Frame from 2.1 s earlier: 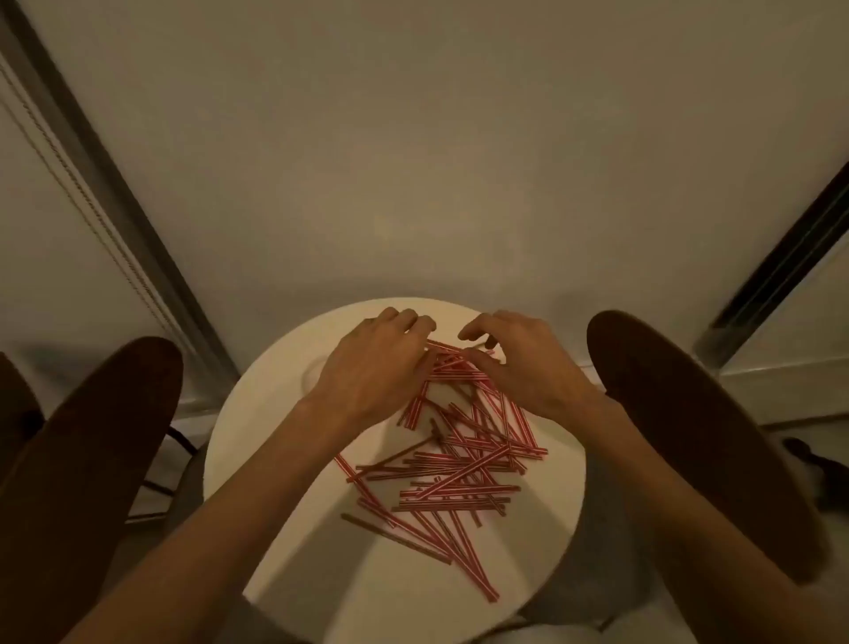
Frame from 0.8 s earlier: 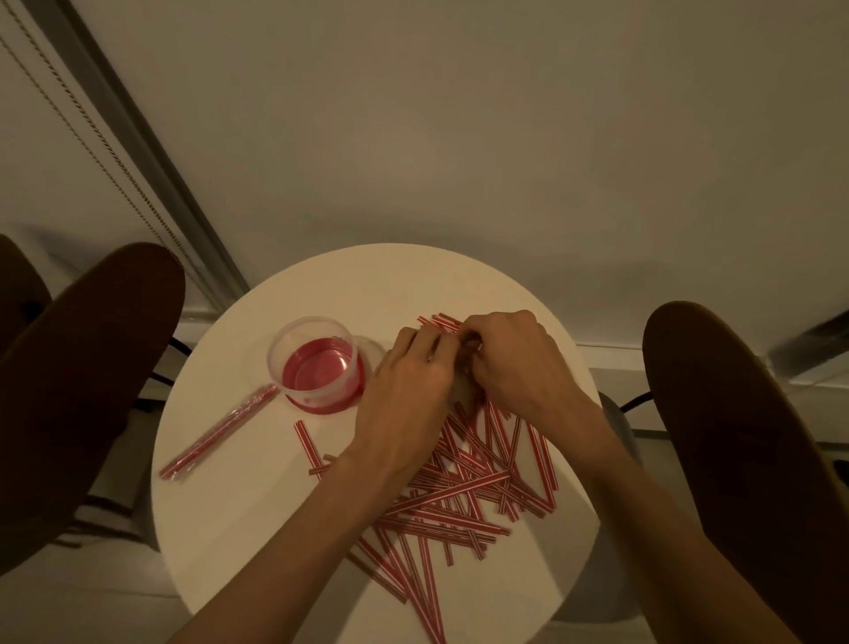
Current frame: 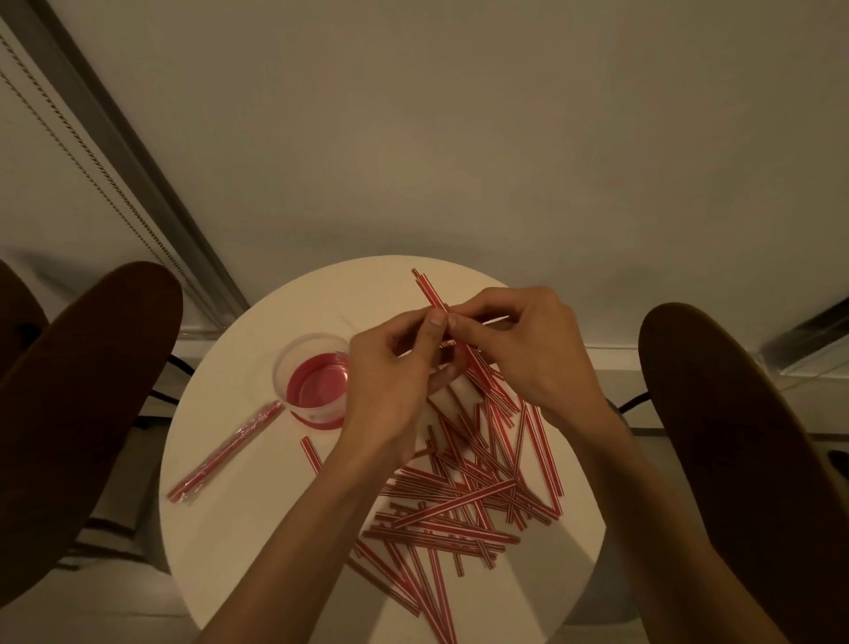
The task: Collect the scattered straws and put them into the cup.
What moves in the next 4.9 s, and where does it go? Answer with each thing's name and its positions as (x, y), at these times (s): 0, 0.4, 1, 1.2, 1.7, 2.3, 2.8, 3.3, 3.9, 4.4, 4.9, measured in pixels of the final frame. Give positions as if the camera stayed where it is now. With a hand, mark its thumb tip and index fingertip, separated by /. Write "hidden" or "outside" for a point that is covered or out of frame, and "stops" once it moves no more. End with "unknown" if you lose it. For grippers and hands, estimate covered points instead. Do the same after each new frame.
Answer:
clear plastic cup with red base: (314, 381) (314, 384) (313, 389) (314, 389) (324, 392) (315, 382) (348, 362) stops
bunch of red striped straws: (454, 325) (402, 312) (308, 321) (312, 335) (321, 348) (312, 356) (344, 335) (351, 336) stops
bunch of red striped straws: hidden hidden (452, 356) (452, 356) (452, 356) (452, 356) (431, 356) (432, 358) (417, 307) (415, 307) (423, 315)
left hand: (434, 320)/(450, 311) (391, 296)/(391, 284) (304, 299)/(309, 290) (317, 317)/(318, 315) (334, 331)/(303, 342) (372, 391)/(295, 302) (398, 371)/(335, 298) (398, 384)/(339, 304) (389, 376)/(347, 314) stops
right hand: (451, 312)/(444, 311) (417, 311)/(402, 295) (291, 429)/(330, 306) (281, 418)/(306, 333) (303, 428)/(327, 327) (425, 357)/(463, 310) (431, 342)/(450, 332) (441, 332)/(442, 333) (446, 282)/(445, 275) (444, 284)/(444, 276) (458, 298)/(459, 290)

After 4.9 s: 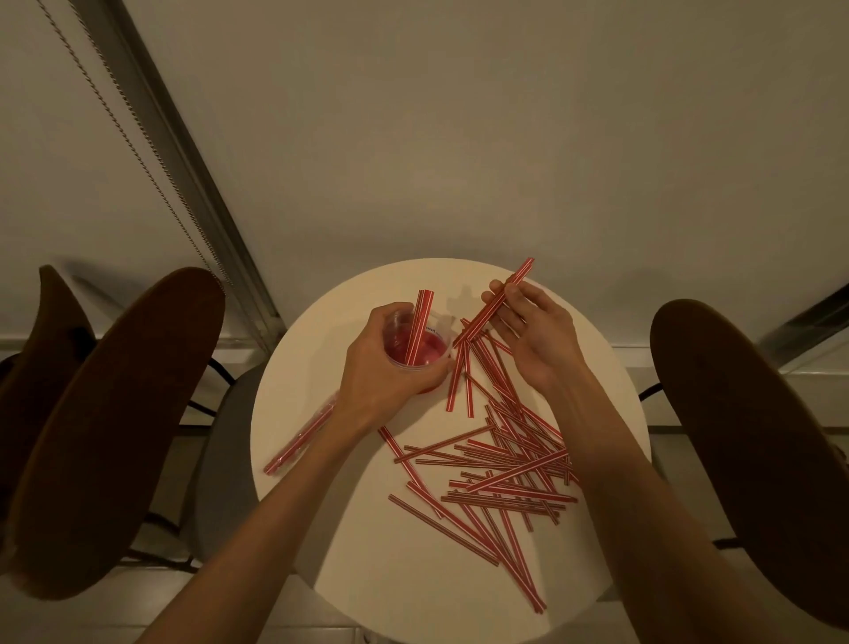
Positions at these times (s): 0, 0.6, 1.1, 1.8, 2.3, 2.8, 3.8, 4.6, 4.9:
clear plastic cup with red base: (418, 343) (416, 344) (414, 345) (425, 327) (427, 326) (423, 325) (413, 321) (423, 316) (423, 319)
bunch of red striped straws: (494, 303) (461, 275) (444, 308) hidden hidden hidden hidden hidden hidden
few red striped straws: hidden hidden hidden (497, 361) (486, 349) (490, 329) (441, 275) hidden hidden
left hand: (453, 360)/(415, 307) (454, 360)/(413, 307) (453, 361)/(412, 307) (466, 336)/(419, 287) (469, 342)/(417, 283) (458, 346)/(418, 289) (448, 331)/(407, 281) (453, 322)/(413, 272) (454, 325)/(414, 275)
right hand: (508, 292)/(505, 286) (466, 266)/(468, 258) (443, 291)/(445, 282) (482, 350)/(509, 336) (497, 339)/(496, 329) (484, 321)/(483, 312) (446, 266)/(448, 256) (471, 346)/(493, 332) (484, 340)/(490, 326)

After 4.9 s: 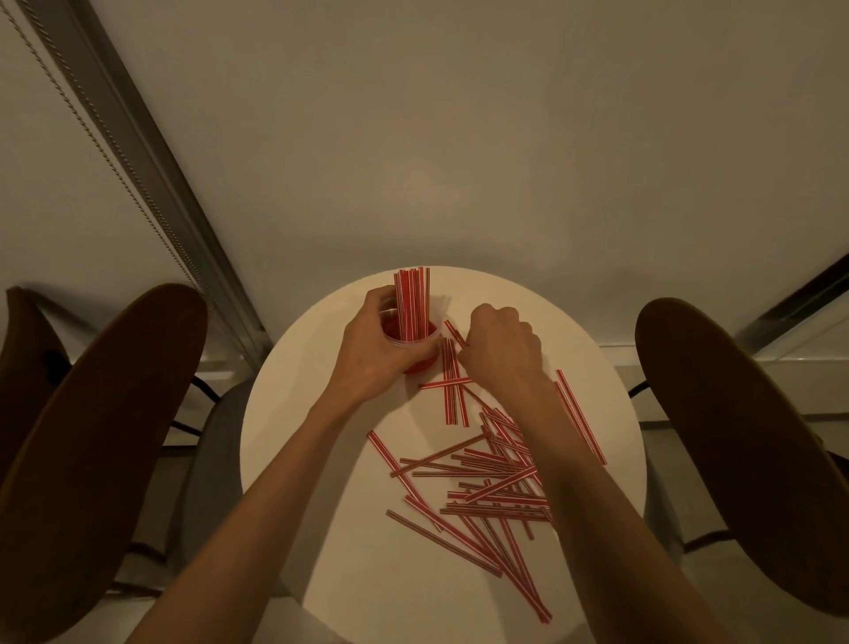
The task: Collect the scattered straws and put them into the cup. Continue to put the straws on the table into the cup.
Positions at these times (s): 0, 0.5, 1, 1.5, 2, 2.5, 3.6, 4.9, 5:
clear plastic cup with red base: (413, 328) (408, 331) (406, 330) (404, 333) (406, 341) stops
few red striped straws: (464, 345) (461, 353) (476, 333) (432, 294) hidden hidden hidden hidden hidden
red striped straw: (448, 382) (448, 382) (448, 382) (448, 382) (448, 382) (448, 382) (370, 429) (466, 398) (473, 396)
left hand: (444, 333)/(402, 285) (441, 337)/(399, 287) (439, 340)/(397, 288) (440, 343)/(396, 291) (439, 341)/(369, 273) (412, 381)/(360, 349) (364, 431)/(377, 426) (472, 393)/(487, 401) (481, 390)/(496, 397)
right hand: (474, 347)/(480, 333) (463, 346)/(471, 335) (464, 301)/(467, 302) (432, 271)/(434, 264) (456, 301)/(459, 304) (477, 390)/(480, 391) (433, 442)/(430, 434) (559, 408)/(588, 398) (558, 409)/(585, 397)

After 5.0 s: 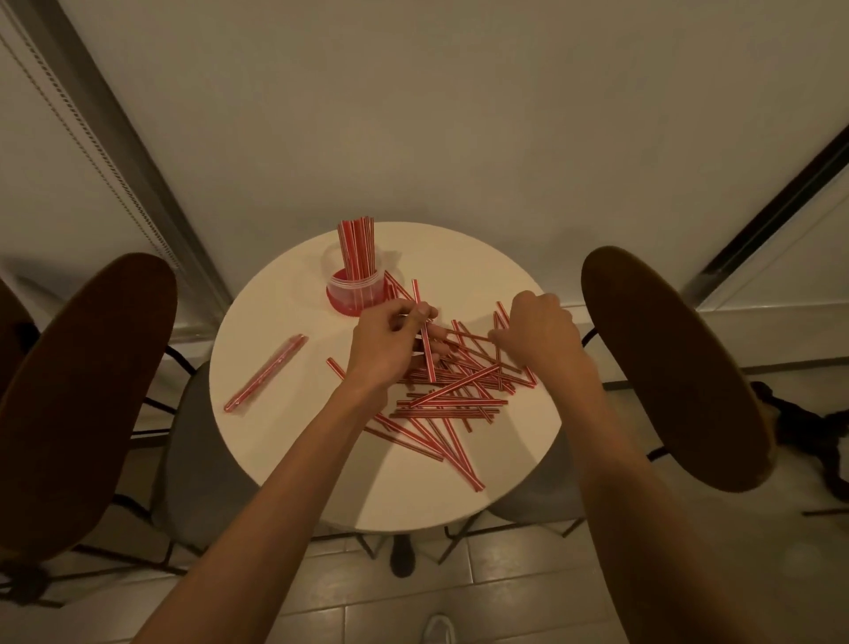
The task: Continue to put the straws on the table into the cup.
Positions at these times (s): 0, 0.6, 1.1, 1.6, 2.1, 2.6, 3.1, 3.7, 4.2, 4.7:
clear plastic cup with red base: (354, 281) (354, 281) (354, 281) (354, 281) (355, 268) (354, 256) stops
bunch of red striped straws: (515, 339) (470, 321) (438, 301) (406, 287) (341, 202) (359, 243) hidden hidden hidden hidden
bunch of red striped straws: (394, 313) (394, 313) (394, 313) (394, 313) (394, 313) (394, 313) (394, 313) (405, 306) (415, 297) (384, 279)
left hand: (420, 307)/(434, 314) (427, 302)/(439, 305) (420, 287)/(432, 288) (408, 280)/(410, 267) (344, 196)/(340, 190) (363, 243)/(359, 245) (375, 229)/(365, 230) (386, 326)/(388, 320) (396, 297)/(405, 307) (388, 263)/(390, 270)
right hand: (495, 330)/(518, 319) (474, 311)/(486, 314) (438, 279)/(437, 281) (437, 253)/(422, 254) (353, 308)/(377, 241) (345, 292)/(364, 246) (399, 276)/(417, 252) (416, 315)/(426, 301) (415, 299)/(414, 304) (407, 287)/(401, 290)

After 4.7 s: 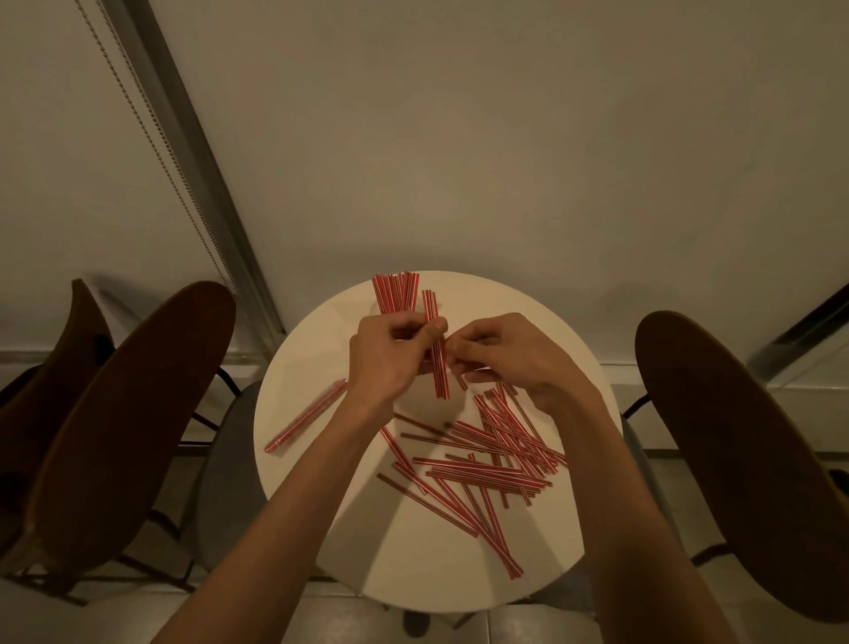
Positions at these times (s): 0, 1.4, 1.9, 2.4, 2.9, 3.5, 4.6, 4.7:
clear plastic cup with red base: (399, 311) (399, 311) (399, 311) (399, 311) (399, 311) (399, 311) (400, 337) (400, 336)
dark red straw: hidden (498, 367) (488, 356) (499, 369) (485, 331) (396, 282) hidden hidden
red striped straw: (454, 372) (454, 372) (454, 372) hidden hidden (480, 365) (459, 331) (458, 315)
left hand: (439, 321)/(440, 327) (449, 291)/(440, 297) (462, 369)/(461, 347) (470, 358)/(468, 348) (472, 317)/(471, 317) (392, 261)/(392, 259) (438, 330)/(362, 283) (440, 333)/(369, 289)
right hand: (455, 346)/(449, 349) (467, 333)/(482, 317) (496, 357)/(505, 346) (498, 346)/(504, 340) (486, 327)/(486, 328) (479, 337)/(497, 335) (469, 333)/(478, 331) (467, 312)/(469, 308)

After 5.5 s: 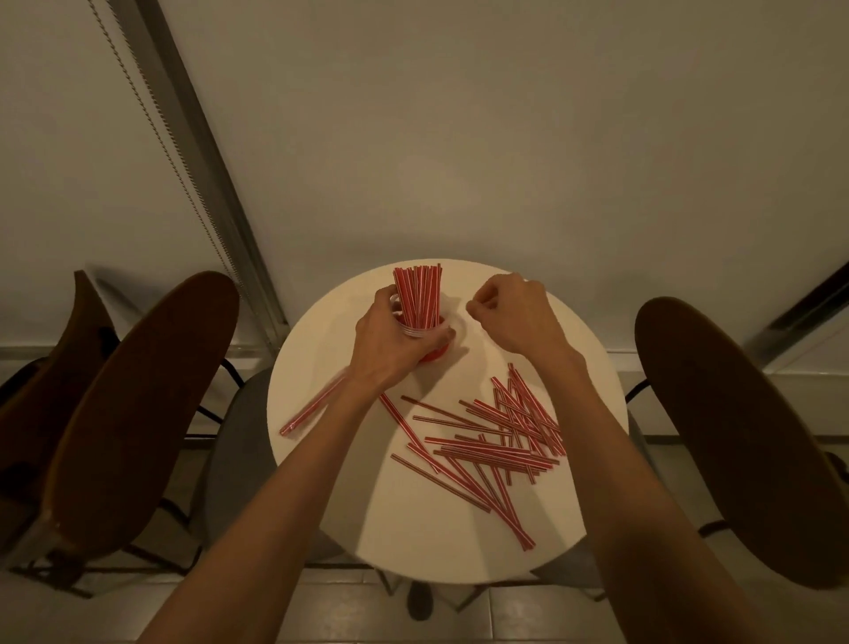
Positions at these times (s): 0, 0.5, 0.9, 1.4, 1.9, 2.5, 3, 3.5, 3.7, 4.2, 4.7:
bunch of red striped straws: (533, 404) (534, 404) (511, 396) (504, 362) (468, 334) (444, 354) (457, 345) (451, 366) (447, 364) (461, 358) (463, 354)
bunch of red striped straws: hidden hidden hidden hidden hidden (507, 407) (507, 407) (509, 402) (501, 389) (487, 360) hidden
left hand: (458, 325)/(401, 285) (442, 359)/(381, 314) (450, 376)/(442, 364) (486, 348)/(485, 343) (470, 341)/(479, 320) (449, 354)/(450, 335) (454, 350)/(470, 347) (448, 360)/(476, 370) (447, 364)/(471, 373) (461, 348)/(483, 347) (462, 337)/(472, 331)
right hand: (469, 304)/(476, 311) (496, 411)/(532, 384) (502, 379)/(510, 374) (496, 343)/(500, 340) (466, 323)/(465, 319) (449, 319)/(439, 306) (473, 304)/(473, 293) (487, 396)/(511, 381) (501, 376)/(509, 371) (475, 348)/(481, 342) (476, 345)/(465, 344)

